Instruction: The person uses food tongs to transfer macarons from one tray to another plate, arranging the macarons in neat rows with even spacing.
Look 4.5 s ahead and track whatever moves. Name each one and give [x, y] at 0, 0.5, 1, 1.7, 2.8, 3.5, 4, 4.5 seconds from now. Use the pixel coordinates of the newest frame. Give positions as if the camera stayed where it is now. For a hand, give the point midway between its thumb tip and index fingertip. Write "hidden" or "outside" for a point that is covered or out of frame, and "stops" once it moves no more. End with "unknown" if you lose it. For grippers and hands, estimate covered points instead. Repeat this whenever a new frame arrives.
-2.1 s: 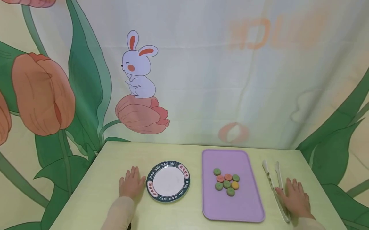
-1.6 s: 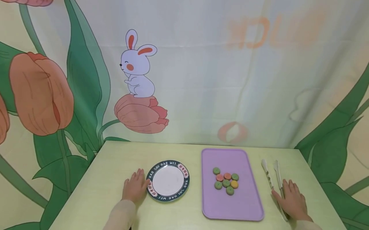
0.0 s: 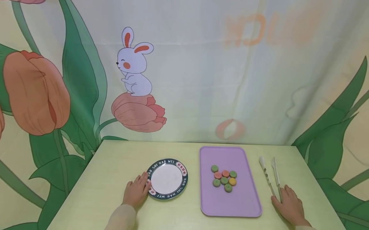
white and metal food tongs: [273, 184] [273, 184] [273, 184] [272, 182] [269, 177] [264, 173] [259, 174] [254, 174]
right hand: [262, 184] [263, 185] [263, 186] [266, 185] [264, 179] [260, 176] [257, 176] [254, 176]

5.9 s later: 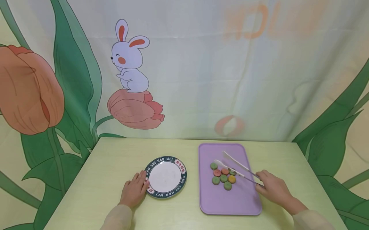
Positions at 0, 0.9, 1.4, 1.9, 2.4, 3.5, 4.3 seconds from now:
white and metal food tongs: [244, 172] [239, 173] [239, 172] [238, 172] stops
right hand: [244, 173] [240, 171] stops

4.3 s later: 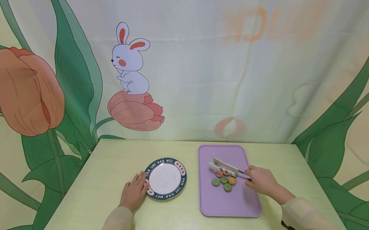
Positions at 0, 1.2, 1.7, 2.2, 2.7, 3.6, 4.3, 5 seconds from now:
white and metal food tongs: [235, 172] [225, 169] [217, 169] [210, 168] [205, 168] [195, 170] [188, 170] [182, 170]
green macaron: [216, 164] [204, 161] [198, 162] [191, 161] [185, 162] [175, 164] [169, 165] [163, 165]
right hand: [237, 172] [229, 170] [224, 170] [217, 170] [211, 169] [201, 169] [195, 169] [189, 169]

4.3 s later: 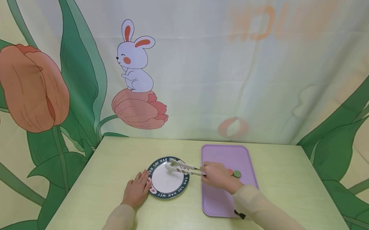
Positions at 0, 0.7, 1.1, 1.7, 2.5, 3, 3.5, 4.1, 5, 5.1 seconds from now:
white and metal food tongs: [191, 169] [185, 169] [183, 169] [183, 169] [182, 170] [183, 171] [185, 172] [191, 175] [197, 177] [198, 177]
green macaron: [172, 164] [166, 164] [164, 164] [165, 164] [166, 165] [165, 166] stops
right hand: [198, 169] [192, 168] [191, 168] [190, 168] [190, 169] [191, 169] [195, 170] [199, 171] [207, 172] [208, 172]

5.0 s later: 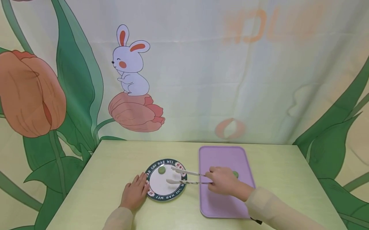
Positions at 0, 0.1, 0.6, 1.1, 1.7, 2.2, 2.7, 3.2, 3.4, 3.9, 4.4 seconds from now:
white and metal food tongs: [194, 178] [195, 178] [202, 177] [210, 176] [220, 175] [226, 176] [231, 177] [234, 177] [236, 178] stops
right hand: [204, 174] [205, 173] [209, 174] [218, 173] [224, 173] [230, 173] [235, 175] [238, 176] [239, 175] [241, 176] [242, 177]

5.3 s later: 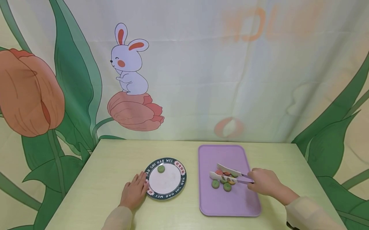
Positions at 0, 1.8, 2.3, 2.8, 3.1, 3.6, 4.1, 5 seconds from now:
white and metal food tongs: [236, 177] [238, 176] [235, 172] [229, 170] [225, 169] [218, 168] [213, 168] [201, 168]
pink macaron: [219, 172] [220, 168] [215, 165] [209, 163] [205, 162] [198, 162] [192, 163] [181, 164]
right hand: [240, 176] [242, 175] [238, 173] [234, 170] [230, 169] [223, 168] [218, 168] [206, 168]

